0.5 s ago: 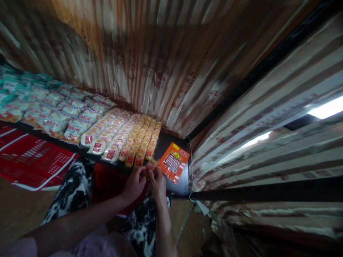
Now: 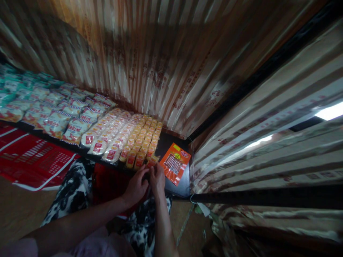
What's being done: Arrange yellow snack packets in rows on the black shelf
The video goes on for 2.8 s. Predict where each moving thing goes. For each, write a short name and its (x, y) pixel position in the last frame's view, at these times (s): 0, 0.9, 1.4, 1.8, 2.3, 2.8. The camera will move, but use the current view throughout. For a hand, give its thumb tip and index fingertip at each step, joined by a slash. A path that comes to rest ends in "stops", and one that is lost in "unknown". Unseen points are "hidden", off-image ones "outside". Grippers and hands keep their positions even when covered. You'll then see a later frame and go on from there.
small yellow snack packet: (152, 163) (149, 161) (150, 159) (150, 156) stops
left hand: (144, 181)/(150, 171) (144, 181)/(151, 170) (142, 178)/(151, 169) (142, 176)/(152, 165) (143, 173)/(151, 164) (146, 171)/(151, 161)
right hand: (153, 167)/(153, 163) (152, 164)/(152, 159) (155, 163)/(154, 160) (160, 159)/(161, 152) (159, 156)/(160, 149) (156, 153)/(158, 147)

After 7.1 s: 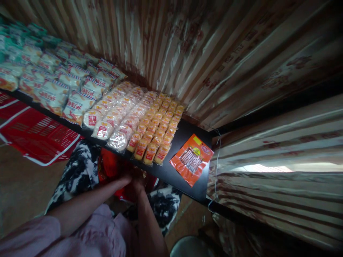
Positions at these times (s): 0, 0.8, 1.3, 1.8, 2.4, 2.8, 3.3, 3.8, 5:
small yellow snack packet: hidden hidden hidden hidden (138, 182) (139, 182) (145, 181) (148, 178) (144, 178)

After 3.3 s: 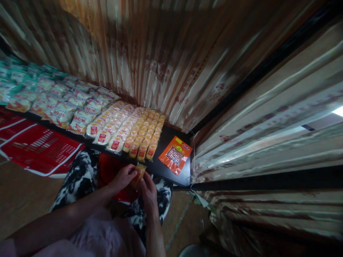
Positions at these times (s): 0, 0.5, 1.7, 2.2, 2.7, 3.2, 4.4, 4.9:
small yellow snack packet: (139, 173) (142, 170) (138, 169) (140, 168) (141, 167) (146, 167) (151, 159) (151, 157)
left hand: (138, 172)/(138, 171) (138, 170)/(139, 169) (137, 170)/(139, 168) (139, 168)/(139, 168) (141, 169)/(138, 169) (140, 170)/(141, 169) (143, 167)/(148, 159) (142, 168)/(148, 162)
right hand: (141, 178)/(141, 170) (142, 178)/(144, 168) (147, 177)/(143, 173) (146, 176)/(146, 169) (139, 179)/(141, 171) (145, 176)/(149, 166) (152, 164)/(153, 159) (151, 162)/(153, 158)

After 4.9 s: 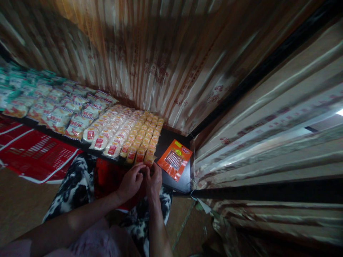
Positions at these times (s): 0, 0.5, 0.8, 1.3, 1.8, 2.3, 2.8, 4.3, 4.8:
small yellow snack packet: (150, 161) (149, 160) (149, 159) (150, 153) stops
left hand: (139, 174)/(146, 167) (139, 172)/(146, 168) (141, 170)/(148, 163) (145, 168)/(154, 163) (145, 166)/(154, 163) (145, 165)/(151, 162) (144, 164)/(151, 159) stops
right hand: (149, 168)/(151, 163) (150, 166)/(151, 161) (150, 167)/(151, 162) (150, 167)/(150, 163) (157, 164)/(155, 159) (157, 155)/(157, 148) (155, 153)/(156, 146) (155, 154)/(157, 147) (155, 161)/(155, 153)

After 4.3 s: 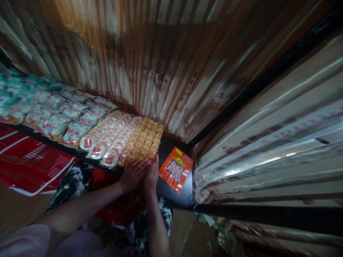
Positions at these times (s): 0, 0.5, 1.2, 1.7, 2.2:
right hand: (155, 164)/(157, 156) (154, 171)/(155, 163) (147, 172)/(154, 161) (147, 170)/(153, 160) (149, 169)/(153, 160)

